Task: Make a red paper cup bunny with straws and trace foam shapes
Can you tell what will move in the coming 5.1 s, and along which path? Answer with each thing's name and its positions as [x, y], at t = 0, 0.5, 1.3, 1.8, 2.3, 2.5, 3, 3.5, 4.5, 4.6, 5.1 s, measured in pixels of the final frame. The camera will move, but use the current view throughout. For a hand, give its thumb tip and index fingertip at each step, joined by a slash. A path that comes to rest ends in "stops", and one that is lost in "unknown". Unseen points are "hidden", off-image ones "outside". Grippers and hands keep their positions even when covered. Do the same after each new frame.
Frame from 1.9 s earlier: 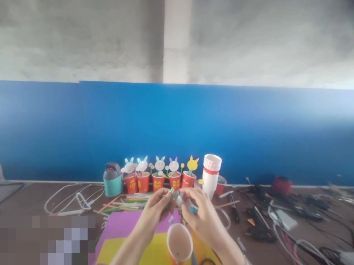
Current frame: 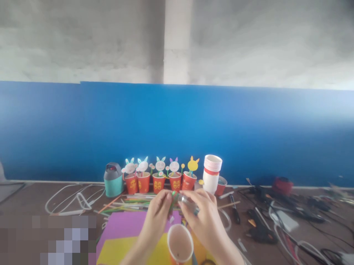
bundle of green and red straws: [173, 199] [168, 212] [174, 200] [170, 212] [177, 195] [176, 196] [175, 196] [171, 202] [170, 196] [171, 195] [169, 204]
roll of clear tape: [184, 200] [181, 201] [182, 202] [183, 202] [184, 198] [183, 198] [183, 198] [180, 200] [175, 202] stops
left hand: [173, 193]/[176, 202] [173, 194]/[172, 200] [176, 194]/[177, 199] [175, 193]/[176, 200] [176, 201]/[181, 192] [175, 201]/[180, 196] [174, 196]/[177, 200] [171, 199]/[175, 196] [173, 198]/[174, 204] [174, 197]/[175, 205] [173, 192]/[174, 198]
right hand: [182, 201]/[179, 195] [181, 203]/[178, 195] [179, 204]/[176, 193] [182, 203]/[178, 195] [183, 197]/[181, 190] [183, 201]/[184, 185] [180, 199]/[182, 196] [183, 205]/[178, 195] [177, 206]/[172, 196] stops

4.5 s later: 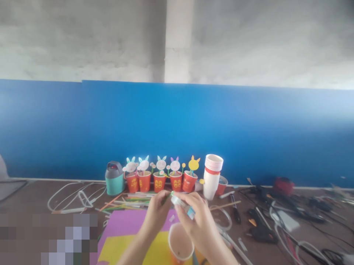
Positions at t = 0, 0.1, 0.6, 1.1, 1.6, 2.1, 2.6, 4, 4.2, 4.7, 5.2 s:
bundle of green and red straws: [171, 195] [172, 194] [170, 203] [168, 200] [164, 217] [173, 196] [171, 203] [164, 212] [163, 215] [166, 216] [162, 216]
roll of clear tape: [176, 201] [177, 200] [178, 200] [181, 202] [179, 201] [179, 201] [178, 201] [168, 198] [168, 199] [175, 204] [173, 204]
black-handled scissors: [201, 261] [201, 261] [201, 261] [201, 261] [201, 261] [201, 261] [201, 261] [207, 263] [221, 247] [176, 185] [175, 191]
left hand: [174, 197]/[176, 203] [176, 195]/[176, 204] [174, 191]/[175, 197] [171, 189]/[172, 195] [175, 192]/[174, 196] [173, 195]/[177, 195] [174, 193]/[174, 199] [165, 188]/[164, 192] [166, 188]/[165, 192] [173, 194]/[170, 199] [171, 192]/[172, 195]
right hand: [178, 205]/[173, 195] [179, 205]/[174, 195] [180, 205]/[174, 194] [181, 204]/[175, 195] [181, 204]/[176, 194] [180, 204]/[176, 191] [178, 206]/[175, 195] [213, 247]/[212, 254] [229, 220]/[221, 223] [188, 188]/[185, 187] [181, 200]/[173, 187]

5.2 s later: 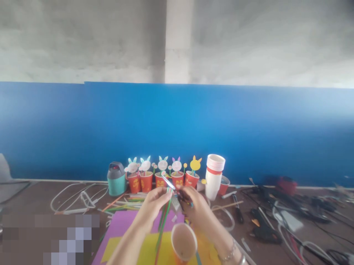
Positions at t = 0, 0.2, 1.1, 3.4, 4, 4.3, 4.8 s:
bundle of green and red straws: [165, 216] hidden hidden [167, 193] hidden hidden hidden
roll of clear tape: [175, 204] [168, 211] [168, 219] [173, 260] stops
black-handled scissors: [178, 191] [186, 195] [185, 210] [191, 211] [188, 218] hidden hidden
red paper cup: [184, 244] [184, 244] [184, 244] [184, 244] [198, 242] [203, 242] [177, 210]
left hand: [174, 192]/[174, 195] [170, 195]/[173, 195] [166, 203]/[177, 202] [172, 196]/[170, 200] outside/[217, 262] [203, 260]/[202, 231] [170, 201]/[166, 191]
right hand: [183, 200]/[176, 187] [194, 204]/[186, 195] [192, 217]/[178, 209] [197, 215]/[191, 209] [196, 224]/[187, 208] [192, 203]/[188, 200] [177, 219]/[177, 200]

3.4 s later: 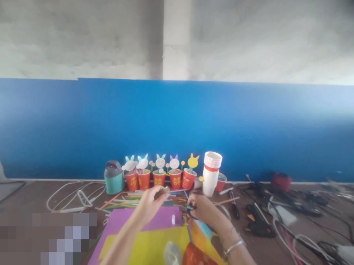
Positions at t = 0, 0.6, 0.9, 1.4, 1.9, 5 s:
bundle of green and red straws: [164, 191] hidden hidden hidden [156, 202] [171, 198]
black-handled scissors: [188, 208] [186, 215] hidden hidden hidden [188, 217]
red paper cup: [197, 256] [199, 244] [200, 238] [174, 207] [171, 216] [171, 216]
left hand: [169, 194]/[168, 198] outside/[213, 257] [199, 255]/[199, 227] [168, 199]/[164, 189] [163, 202]/[167, 192] [178, 200]/[175, 203]
right hand: [194, 212]/[189, 206] [193, 221]/[185, 206] [189, 200]/[186, 197] [175, 217]/[174, 198] [179, 234]/[173, 197] [186, 190]/[180, 194]

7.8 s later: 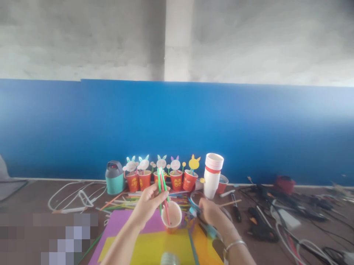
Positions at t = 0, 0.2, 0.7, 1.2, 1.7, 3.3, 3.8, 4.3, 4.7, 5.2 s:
bundle of green and red straws: [164, 191] [165, 194] [181, 207] [183, 210] [182, 210] [182, 200] [183, 199] [187, 211] [188, 212] [179, 192]
red paper cup: [171, 216] [171, 216] hidden hidden hidden [176, 219] [177, 224] stops
left hand: [170, 191]/[170, 189] [172, 193]/[173, 191] [189, 209]/[195, 215] [190, 203]/[196, 217] [187, 203]/[192, 213] [175, 237]/[178, 205] [177, 204]/[180, 202] [183, 207]/[189, 204] [182, 208]/[187, 206] [178, 201]/[176, 198]
right hand: [206, 214]/[200, 210] [206, 213]/[199, 209] [184, 191]/[180, 195] [187, 188]/[184, 181] [187, 190]/[185, 189] [190, 186]/[188, 185] [188, 186]/[187, 185] [192, 188]/[191, 188] [191, 188]/[191, 192] [191, 186]/[193, 190]

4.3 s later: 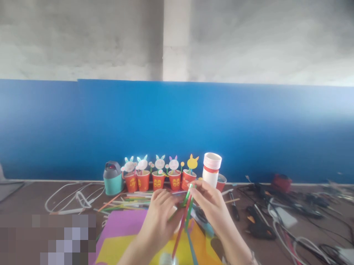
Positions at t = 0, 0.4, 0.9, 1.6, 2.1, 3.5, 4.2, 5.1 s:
bundle of green and red straws: [185, 211] [185, 212] [177, 192] [179, 184] [182, 194] [175, 209] [174, 211] [166, 206]
red paper cup: [173, 224] [173, 224] [173, 224] [173, 224] [172, 222] [173, 219] [172, 218] [169, 212]
left hand: [181, 206]/[187, 204] [180, 207]/[184, 206] [176, 200]/[174, 198] [161, 194]/[162, 189] [167, 256]/[174, 204] [168, 242]/[177, 203] [166, 242]/[176, 203] [179, 228]/[179, 204]
right hand: [189, 187]/[188, 188] [188, 188]/[189, 191] [189, 186]/[191, 189] [193, 185]/[195, 185] [195, 185]/[193, 181] [192, 205]/[183, 205] [192, 208]/[181, 209] [176, 206]/[168, 208]

